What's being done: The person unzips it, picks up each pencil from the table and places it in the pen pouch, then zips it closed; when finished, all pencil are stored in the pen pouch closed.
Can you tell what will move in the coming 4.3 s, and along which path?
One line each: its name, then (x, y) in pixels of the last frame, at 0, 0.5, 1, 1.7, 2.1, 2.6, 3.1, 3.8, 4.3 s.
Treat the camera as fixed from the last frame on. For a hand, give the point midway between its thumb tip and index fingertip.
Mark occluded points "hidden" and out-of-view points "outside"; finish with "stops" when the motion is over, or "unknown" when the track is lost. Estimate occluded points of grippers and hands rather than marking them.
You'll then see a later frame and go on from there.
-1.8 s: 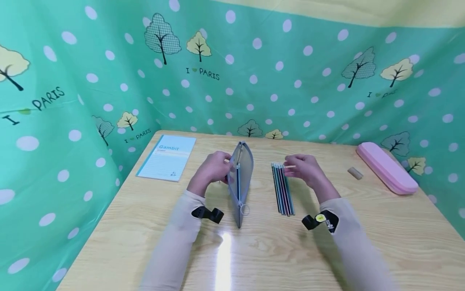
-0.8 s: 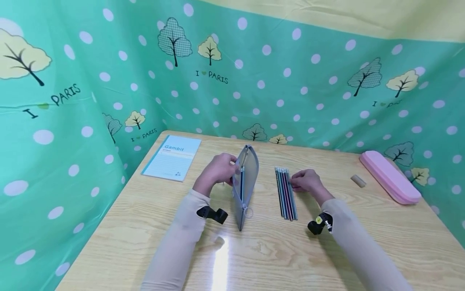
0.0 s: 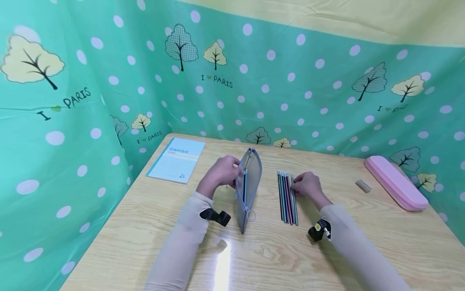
light blue pencil: (295, 199) (296, 189) (295, 181) (278, 181) (268, 178) (260, 175) (259, 175) (257, 174) hidden
right hand: (292, 186) (297, 173) (297, 164) (282, 163) (273, 160) (267, 157) (265, 156) (261, 157) (274, 154)

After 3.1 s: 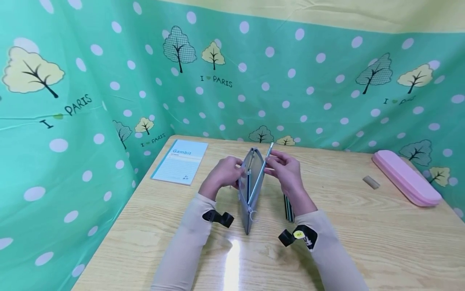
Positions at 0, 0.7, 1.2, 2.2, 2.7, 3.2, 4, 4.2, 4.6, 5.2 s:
black striped pencil: hidden hidden hidden (296, 197) (296, 197) (295, 196) (295, 189) (291, 187) (283, 182) (267, 179)
right hand: (267, 155) (262, 156) (275, 152) (294, 175) (293, 179) (293, 185) (294, 176) (289, 172) (282, 167) (268, 163)

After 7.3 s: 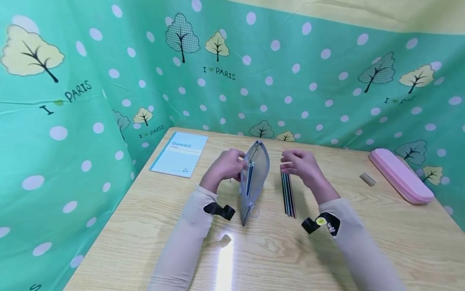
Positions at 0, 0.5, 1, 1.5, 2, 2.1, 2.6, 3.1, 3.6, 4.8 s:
red striped pencil: (292, 194) (292, 194) (292, 194) (295, 194) (295, 193) (294, 193) (293, 187) (284, 178) (275, 172) (257, 166)
right hand: (281, 154) (289, 172) (288, 179) (289, 180) (289, 180) (290, 179) (290, 173) (283, 162) (274, 155) (260, 148)

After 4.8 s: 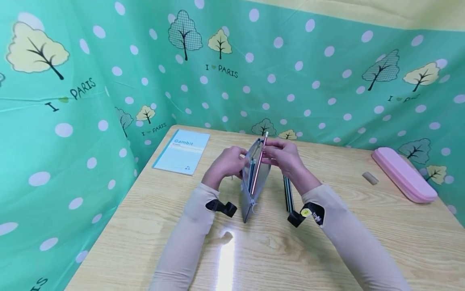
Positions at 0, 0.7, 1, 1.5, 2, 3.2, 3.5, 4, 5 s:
red striped pencil: (259, 163) (256, 165) (251, 177) stops
dark blue striped pencil: (290, 189) (290, 189) (290, 189) (290, 189) (290, 189) (292, 192) (293, 191) (290, 181) (285, 174)
right hand: (262, 146) (259, 148) (273, 144) (290, 163) (290, 172) (288, 179) (290, 177) (289, 167) (286, 161)

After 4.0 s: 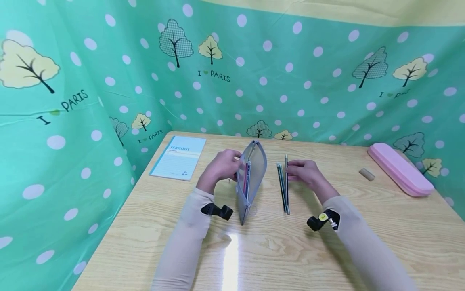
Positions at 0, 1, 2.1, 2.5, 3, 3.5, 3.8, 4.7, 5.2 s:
dark blue striped pencil: (287, 182) (282, 175) (265, 168) (259, 167) (255, 165) (253, 166) (249, 179) hidden hidden
right hand: (285, 167) (282, 162) (267, 153) (261, 152) (257, 151) (255, 153) (266, 148) (281, 172) (280, 179)

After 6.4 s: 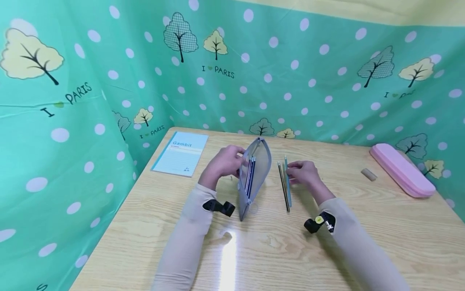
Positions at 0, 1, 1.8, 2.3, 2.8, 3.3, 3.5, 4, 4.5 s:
light blue pencil: (288, 182) (273, 167) (263, 162) (260, 160) (259, 161) (251, 177) stops
right hand: (285, 169) (274, 154) (266, 148) (263, 146) (263, 147) (277, 146) (280, 157) (282, 167) (281, 174)

